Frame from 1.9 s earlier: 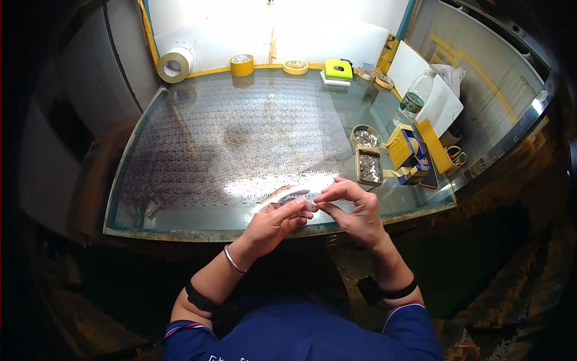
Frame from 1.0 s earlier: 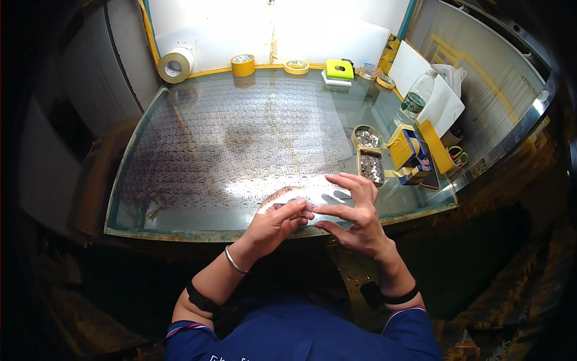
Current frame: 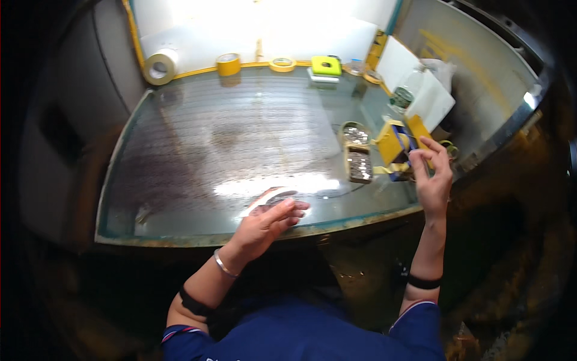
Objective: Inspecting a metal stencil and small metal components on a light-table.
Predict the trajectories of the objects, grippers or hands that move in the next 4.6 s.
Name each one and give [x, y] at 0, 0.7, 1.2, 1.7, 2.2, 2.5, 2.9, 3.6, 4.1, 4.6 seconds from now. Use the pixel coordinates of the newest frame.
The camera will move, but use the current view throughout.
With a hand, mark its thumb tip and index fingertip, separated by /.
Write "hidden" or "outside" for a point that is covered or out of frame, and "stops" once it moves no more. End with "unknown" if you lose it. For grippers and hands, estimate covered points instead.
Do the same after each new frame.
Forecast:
transparent patterned stencil sheet: [234, 144] [243, 135] [244, 137] [239, 141] [236, 141] [235, 142] [235, 142] [235, 140] [242, 136] [241, 136]
right hand: [408, 158]/[413, 149] [412, 150]/[414, 153] [418, 174]/[424, 169] [334, 206]/[338, 202] [327, 200]/[330, 199] [326, 201]/[329, 199] [328, 198]/[341, 188] [333, 188]/[320, 203] [412, 154]/[413, 155] [414, 154]/[416, 155]

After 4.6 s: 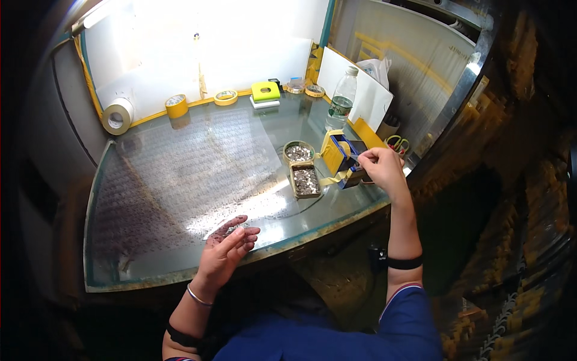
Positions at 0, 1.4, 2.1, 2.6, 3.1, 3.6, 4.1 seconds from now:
transparent patterned stencil sheet: [192, 177] [183, 187] stops
right hand: [360, 159]/[364, 159] [263, 239]/[265, 235] [264, 237]/[274, 227] [262, 232]/[258, 236] [259, 230]/[258, 245] [256, 233]/[255, 242] [264, 225]/[256, 242]

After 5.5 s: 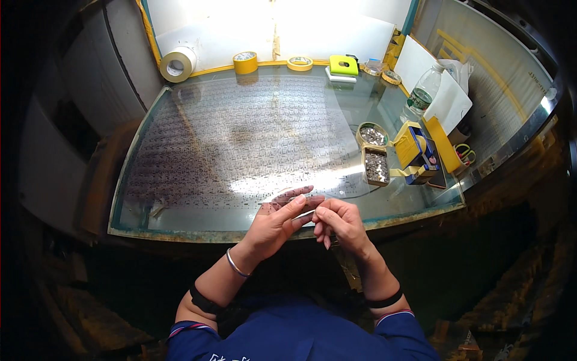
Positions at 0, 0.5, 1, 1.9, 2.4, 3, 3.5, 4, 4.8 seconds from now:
transparent patterned stencil sheet: [249, 142] [249, 141] [249, 139] [259, 176] [275, 112] [258, 124] [255, 122] [252, 123] [250, 124]
left hand: [300, 198]/[312, 189] [300, 198]/[311, 190] [300, 198]/[311, 190] [285, 295]/[302, 292] [198, 209]/[199, 202] [299, 196]/[316, 194] [291, 199]/[299, 199] [295, 198]/[304, 189] [296, 199]/[304, 189]
right hand: [320, 208]/[314, 219] [314, 211]/[312, 222] [340, 192]/[328, 205] [358, 139]/[360, 127] [397, 157]/[394, 145] [323, 190]/[318, 180] [374, 172]/[375, 167] [378, 168]/[380, 166] [379, 173]/[377, 168]

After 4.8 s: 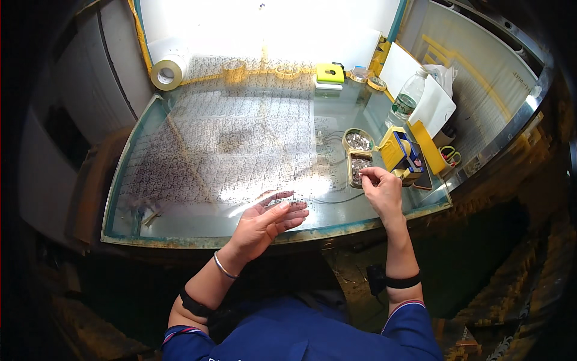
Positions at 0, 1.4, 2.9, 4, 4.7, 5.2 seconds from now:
right hand: [365, 177]/[364, 173] [320, 208]/[317, 199] [368, 179]/[369, 173] [370, 171]/[370, 167] [313, 209]/[310, 203] [317, 217]/[309, 209]

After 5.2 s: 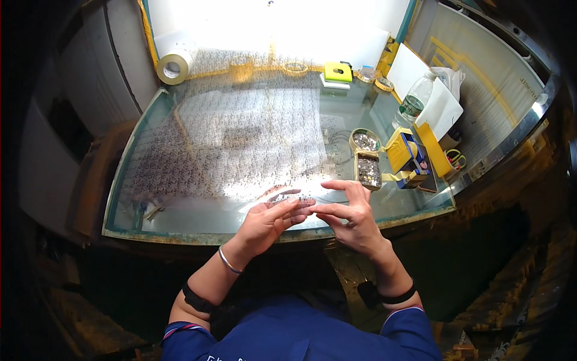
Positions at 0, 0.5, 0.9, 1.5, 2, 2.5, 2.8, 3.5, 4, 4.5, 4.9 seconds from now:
right hand: [322, 216]/[314, 208] [318, 215]/[315, 209] [363, 191]/[373, 168] [417, 166]/[419, 170] [425, 166]/[426, 164] [412, 187]/[418, 180] [337, 200]/[340, 196] [330, 190]/[329, 188] [337, 180]/[331, 181] [352, 171]/[338, 186] [427, 162]/[429, 162]

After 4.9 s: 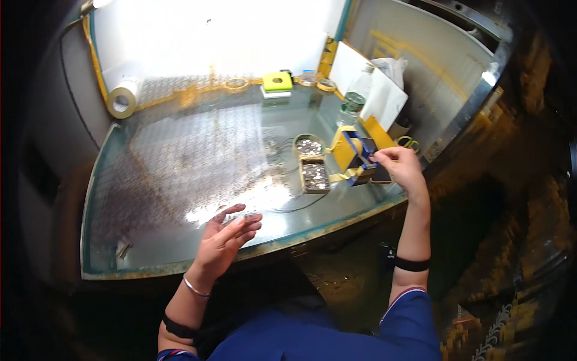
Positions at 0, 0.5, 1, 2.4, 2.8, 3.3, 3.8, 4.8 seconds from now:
right hand: [376, 155]/[379, 155] [369, 157]/[373, 161] [367, 182]/[370, 175] [373, 165]/[372, 161] [375, 165]/[376, 162] [361, 179]/[367, 169] [268, 230]/[269, 225] [277, 217]/[289, 210]

